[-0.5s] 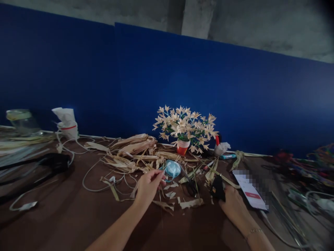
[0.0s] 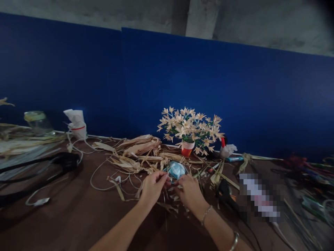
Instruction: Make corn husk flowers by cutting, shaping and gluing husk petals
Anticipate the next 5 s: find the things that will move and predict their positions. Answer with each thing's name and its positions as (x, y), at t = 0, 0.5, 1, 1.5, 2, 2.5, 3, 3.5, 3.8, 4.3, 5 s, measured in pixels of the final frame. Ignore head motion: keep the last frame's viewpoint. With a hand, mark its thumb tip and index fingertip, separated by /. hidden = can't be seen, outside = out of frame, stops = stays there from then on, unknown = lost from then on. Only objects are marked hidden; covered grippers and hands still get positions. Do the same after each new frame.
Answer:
small corn husk flower on wire stem: (171, 178) (171, 177) (172, 180) (173, 181) (174, 181) (175, 181) (176, 179) stops
left hand: (168, 174)/(169, 177) (168, 177)/(170, 180) (170, 183)/(173, 185) (171, 183)/(173, 185) (172, 183)/(173, 186) (173, 184)/(174, 186) (175, 183)/(174, 186) (176, 184)/(173, 187) (178, 186)/(175, 182) (176, 185)/(176, 185) (179, 187)/(176, 186)
right hand: (177, 186)/(176, 187) (180, 178)/(178, 180) (180, 179)/(178, 181) (181, 179)/(178, 180) (181, 179)/(178, 180) (181, 179)/(179, 180) (184, 174)/(180, 169) (179, 179)/(178, 181) (179, 177)/(179, 180) (177, 178)/(177, 180) (180, 178)/(181, 179)

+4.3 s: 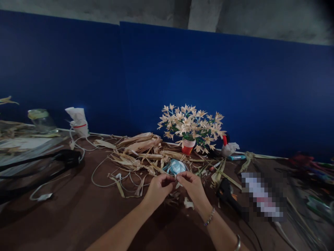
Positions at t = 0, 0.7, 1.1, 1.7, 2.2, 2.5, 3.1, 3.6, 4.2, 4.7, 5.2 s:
right hand: (177, 177)/(177, 179) (180, 176)/(181, 178) (181, 177)/(181, 177) (181, 181)/(177, 174) (181, 181)/(177, 178) (181, 179)/(177, 177) (178, 177)/(179, 179) (179, 176)/(182, 181) (183, 173)/(182, 177) (204, 176)/(202, 179) (180, 179)/(182, 185)

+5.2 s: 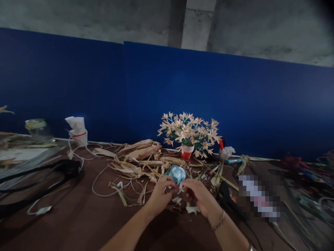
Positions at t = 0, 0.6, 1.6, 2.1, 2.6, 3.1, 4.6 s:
black hot glue gun: (225, 195) (225, 195) (228, 181) (184, 189) (185, 189) (185, 190) (224, 196)
small corn husk flower on wire stem: (180, 185) (179, 184) (173, 177) stops
left hand: (179, 190)/(179, 193) (179, 188)/(177, 191) (171, 178)/(170, 183) (168, 178)/(168, 181) (169, 179)/(169, 182) (169, 179)/(169, 182) (167, 178)/(167, 180)
right hand: (182, 183)/(184, 189) (183, 183)/(184, 185) (226, 188)/(227, 181) (185, 193)/(184, 190) (185, 193)/(185, 189) (187, 194)/(186, 191) (228, 207)/(230, 203)

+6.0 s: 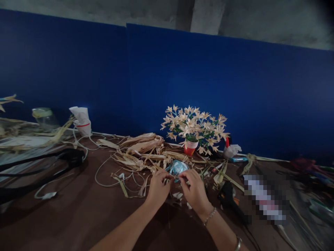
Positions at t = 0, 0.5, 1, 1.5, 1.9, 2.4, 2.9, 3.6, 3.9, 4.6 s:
black hot glue gun: (228, 195) (228, 195) (228, 195) (227, 187) (229, 191) (191, 190) (189, 189) (189, 189) (189, 192) (229, 198)
small corn husk flower on wire stem: (176, 176) (176, 177) (177, 177) (176, 174) (176, 171) (177, 170) (176, 170) (176, 171) (176, 171) (173, 169)
right hand: (183, 178)/(180, 179) (183, 178)/(180, 179) (183, 178)/(180, 180) (222, 182)/(224, 180) (235, 200)/(234, 193) (192, 193)/(191, 191) (191, 194)/(189, 189) (192, 195)/(189, 191) (191, 197)/(188, 192) (232, 205)/(233, 200)

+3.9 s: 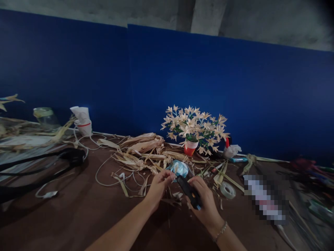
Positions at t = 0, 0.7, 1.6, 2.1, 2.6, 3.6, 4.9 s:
black hot glue gun: (189, 192) (229, 198) (233, 196) stops
small corn husk flower on wire stem: (176, 171) (173, 169) (176, 171) (179, 175) (180, 175) (182, 175) (180, 180)
right hand: (191, 197)/(188, 192) (232, 205)/(233, 200) (185, 176)/(183, 172) (184, 177)/(184, 178) (184, 178)/(184, 179) (190, 172)/(187, 175) (185, 177)/(187, 182)

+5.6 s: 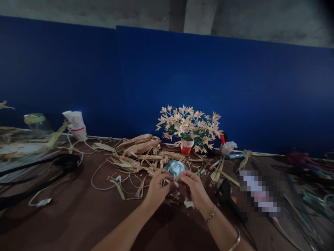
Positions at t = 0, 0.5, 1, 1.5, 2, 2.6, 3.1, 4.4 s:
black hot glue gun: (226, 193) (226, 193) (226, 193) (226, 193) (224, 191) (178, 188) (179, 187) (180, 192)
small corn husk flower on wire stem: (176, 181) (175, 179) (178, 177) (177, 175) (173, 173) (170, 170) (170, 170) (169, 173)
left hand: (173, 182)/(173, 182) (172, 180)/(172, 181) (174, 182)/(173, 180) (176, 182)/(174, 184) (169, 175)/(169, 178) stops
right hand: (180, 176)/(182, 180) (178, 177)/(178, 179) (182, 176)/(181, 177) (192, 173)/(191, 174) (232, 201)/(231, 193) (184, 192)/(181, 187) (185, 192)/(181, 186) (186, 193)/(184, 187)

